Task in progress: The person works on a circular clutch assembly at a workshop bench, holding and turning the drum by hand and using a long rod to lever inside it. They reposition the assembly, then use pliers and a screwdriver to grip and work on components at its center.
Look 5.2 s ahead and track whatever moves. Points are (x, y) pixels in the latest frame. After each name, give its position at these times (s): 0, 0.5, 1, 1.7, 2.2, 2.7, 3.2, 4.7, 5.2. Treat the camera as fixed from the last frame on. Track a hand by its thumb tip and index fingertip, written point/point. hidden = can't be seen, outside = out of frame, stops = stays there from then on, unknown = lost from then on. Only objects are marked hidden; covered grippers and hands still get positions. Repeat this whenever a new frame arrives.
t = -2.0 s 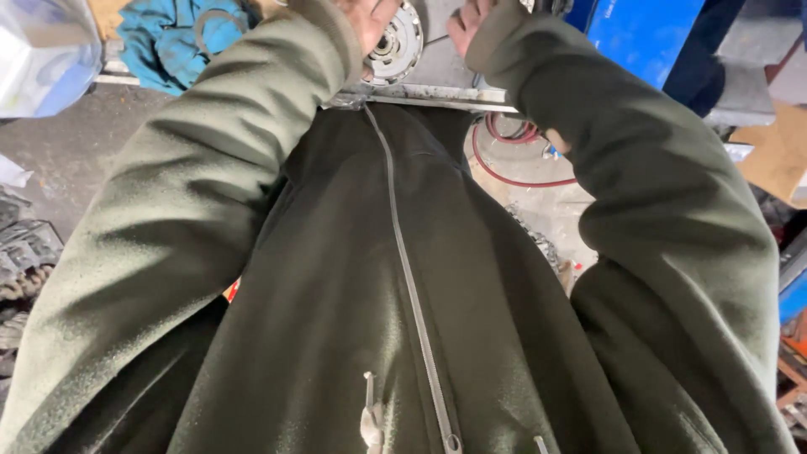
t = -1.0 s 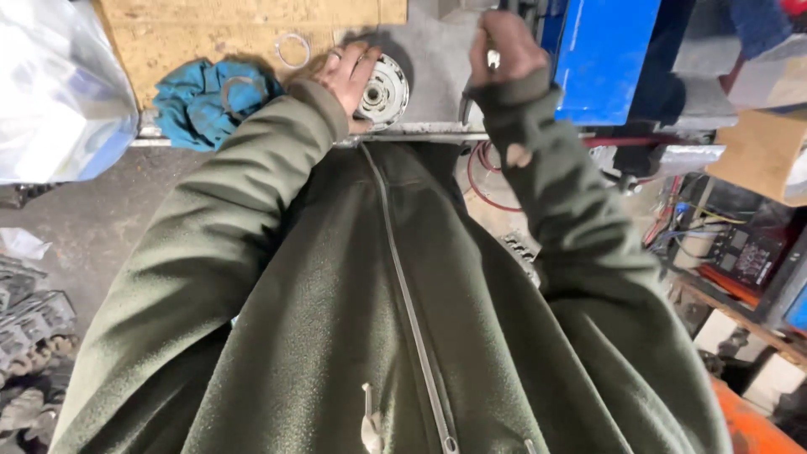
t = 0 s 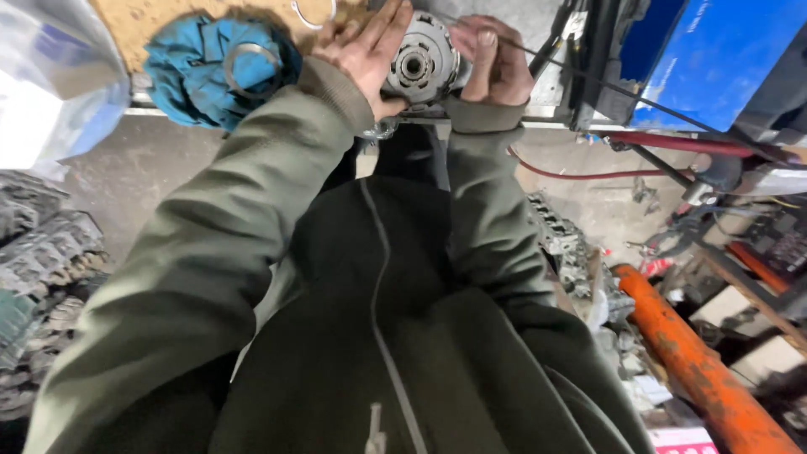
round metal clutch drum: (415, 63) (419, 61) (416, 61) (417, 55) (412, 52) (406, 47) (405, 60) (413, 75) (421, 74)
long thin metal rod: (618, 91) (580, 102) (576, 82) (591, 68) (579, 12) outside (322, 2) outside outside
left hand: (398, 107)/outside (403, 102)/(408, 14) (404, 104)/(401, 2) (394, 67)/(396, 1) (385, 70)/outside (393, 87)/outside (399, 90)/(393, 0) (433, 120)/(380, 37) (440, 121)/(387, 37)
right hand: (482, 40)/(477, 22) (483, 38)/(472, 23) (492, 35)/(482, 26) (492, 24)/(478, 17) (491, 6)/outside (431, 25)/outside (426, 27)/outside (431, 49)/(416, 31) outside

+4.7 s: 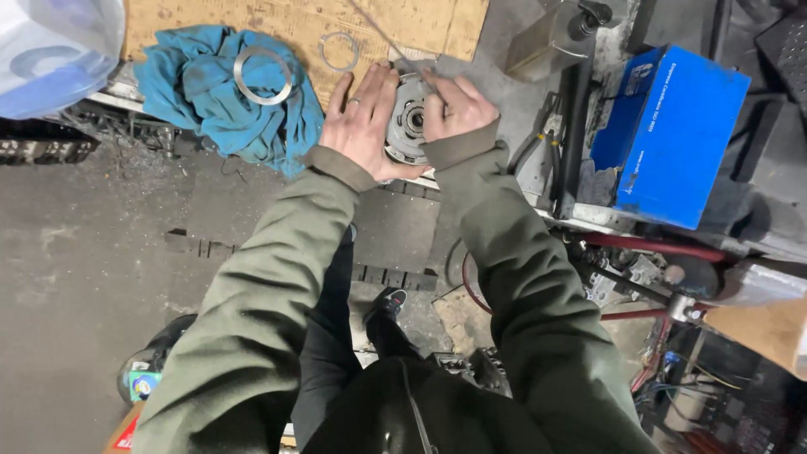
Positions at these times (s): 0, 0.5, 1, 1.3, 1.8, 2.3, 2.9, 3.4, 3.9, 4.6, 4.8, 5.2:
round metal clutch drum: (414, 119) (422, 119) (426, 119) (425, 122) (423, 125) (428, 111) (429, 107) (426, 106) (435, 102) (436, 105) (433, 103) (430, 101)
long thin metal rod: (372, 24) (585, 1) outside (456, 2) (477, 53) (591, 24) (522, 31) (531, 11) (503, 21) (489, 32) (500, 51) (563, 55)
left hand: (425, 171)/(389, 72) (433, 171)/(395, 76) (434, 174)/(402, 73) (434, 173)/(402, 75) (437, 172)/(404, 74) (435, 162)/(403, 70) (437, 159)/(403, 66) (435, 158)/(416, 68) (451, 119)/(418, 50) stops
right hand: (439, 95)/(427, 74) (485, 11)/(457, 37) (472, 22)/(452, 56) (420, 14)/(423, 59) (406, 55)/(413, 78) (489, 27)/(478, 51) (448, 39)/(446, 65) (445, 45)/(436, 39) (450, 41)/(439, 64) (440, 55)/(445, 64) (433, 73)/(437, 71) (440, 67)/(434, 69)

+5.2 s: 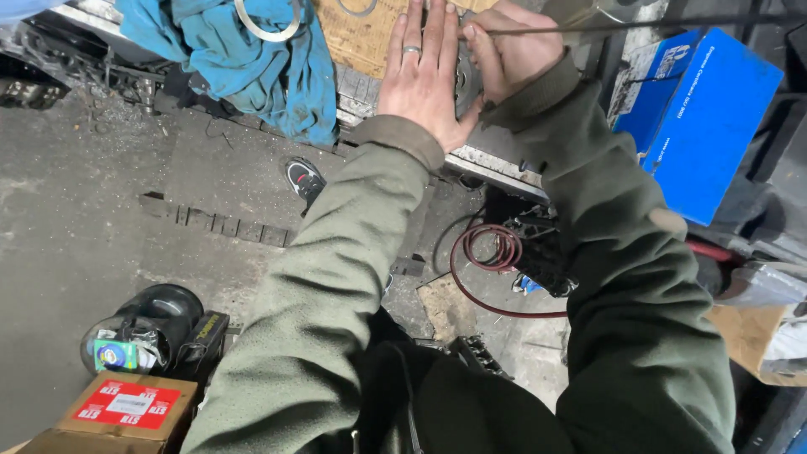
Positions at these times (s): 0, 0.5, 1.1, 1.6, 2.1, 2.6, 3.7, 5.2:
long thin metal rod: (630, 25) (648, 29) (588, 24) (591, 14) (594, 3) (568, 55) (553, 34) hidden
left hand: (479, 99)/(444, 6) (480, 136)/(426, 18) (464, 131)/(412, 49) (467, 122)/(414, 48) (466, 121)/(439, 6) (449, 105)/(462, 26) (433, 59)/(445, 13) (437, 75)/(440, 38)
right hand: (476, 31)/(469, 33) (491, 29)/(479, 31) (503, 26)/(486, 33) (480, 5)/(480, 12) (485, 7)/(472, 25) (515, 20)/(497, 25) (524, 11)/(501, 33) (510, 17)/(498, 32)

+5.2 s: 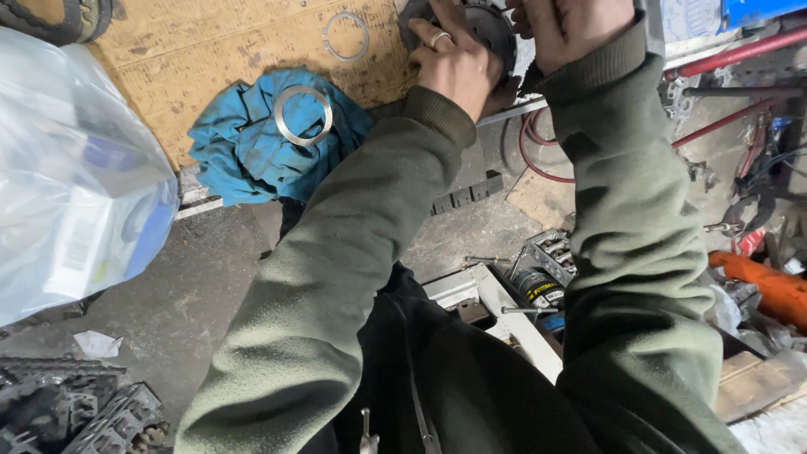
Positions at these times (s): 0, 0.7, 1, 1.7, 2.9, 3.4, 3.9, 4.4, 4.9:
round metal clutch drum: (482, 38) (486, 38) (479, 37) (491, 41) (502, 52) (500, 49) (503, 53) stops
long thin metal rod: hidden hidden hidden (664, 61) hidden hidden (560, 34) (595, 47) (718, 59)
left hand: (472, 62)/(455, 29) (480, 54)/(453, 18) (475, 41)/(452, 3) (471, 39)/outside (494, 110)/(527, 81) (499, 116)/(525, 86) (500, 126)/(524, 90) (495, 118)/(525, 90) (496, 132)/outside
right hand: outside/(531, 6) outside/(527, 8) (528, 17)/(523, 25) (600, 32)/(564, 46) (594, 21)/(579, 36) (550, 19)/(561, 22) (590, 13)/(584, 13) (621, 38)/(598, 55) (669, 50)/(625, 73)

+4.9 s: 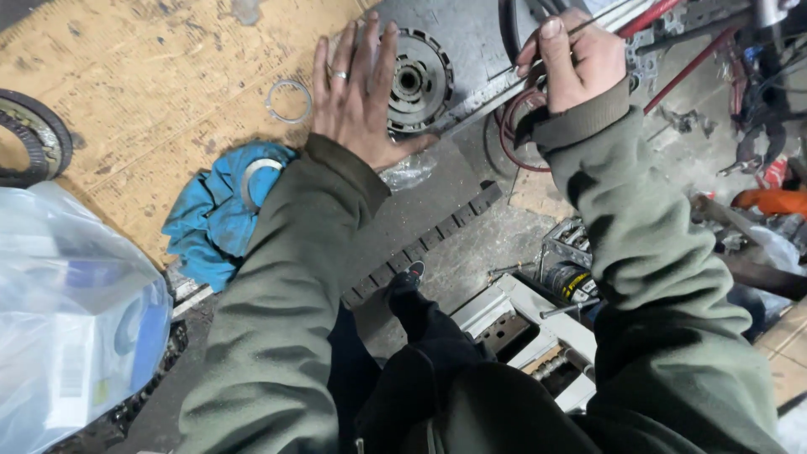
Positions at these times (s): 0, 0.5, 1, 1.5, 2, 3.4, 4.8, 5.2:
round metal clutch drum: (409, 81) (406, 78) (418, 92) (417, 112) (420, 110) (416, 128) (380, 86) (190, 142)
long thin metal rod: (593, 23) (512, 48) (444, 68) (414, 101) (414, 55) hidden (473, 156) (462, 150)
flat metal washer ring: (265, 184) (265, 184) (265, 184) (265, 184) (265, 184) (265, 184) (265, 184) (319, 252)
left hand: (431, 144)/(386, 25) (424, 137)/outside (429, 132)/(371, 11) (429, 151)/(386, 26) (429, 137)/(391, 12) (437, 142)/(389, 35) (439, 119)/(382, 14) (433, 134)/(380, 59)
right hand: (544, 29)/(520, 60) outside/(596, 3) outside outside outside outside (549, 194)/(545, 166) (623, 146)/(608, 119)

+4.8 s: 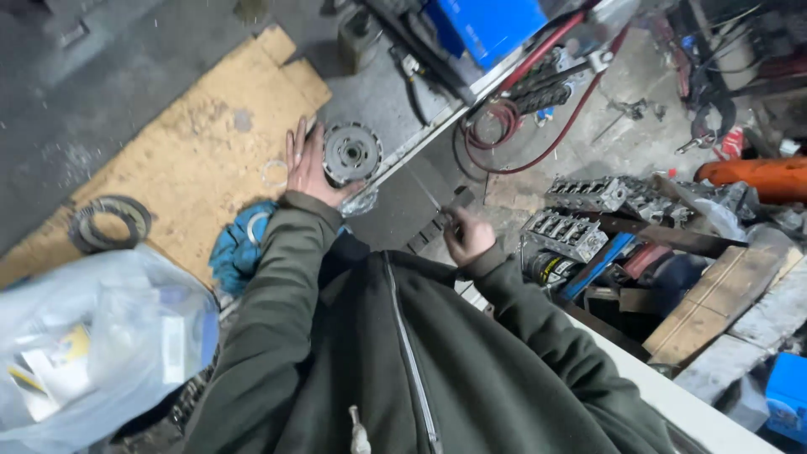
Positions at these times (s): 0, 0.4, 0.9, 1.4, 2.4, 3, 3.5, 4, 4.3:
round metal clutch drum: (352, 153) (211, 205) stops
long thin metal rod: (432, 199) (424, 195) (401, 126) hidden hidden hidden (242, 135) stops
blue shop rag: (242, 242) (242, 242) (297, 217) (379, 364) outside outside (407, 429) (276, 210) (183, 21)
flat metal washer ring: (260, 227) (296, 273) (342, 330) (389, 389) outside hidden hidden (245, 358) (126, 301)
left hand: (363, 182)/(318, 124) (367, 191)/(326, 146) (296, 213)/(300, 193) (379, 378)/(374, 378) outside outside (410, 434)/(403, 403) (218, 382)/(236, 344) (92, 311)/(127, 296)
right hand: (448, 227)/(443, 208) (488, 191)/(479, 174) (482, 116)/(470, 100) (416, 156)/(399, 141) (459, 415)/(437, 408) outside (383, 429)/(357, 413) (319, 123)/(290, 156) (254, 34)/outside

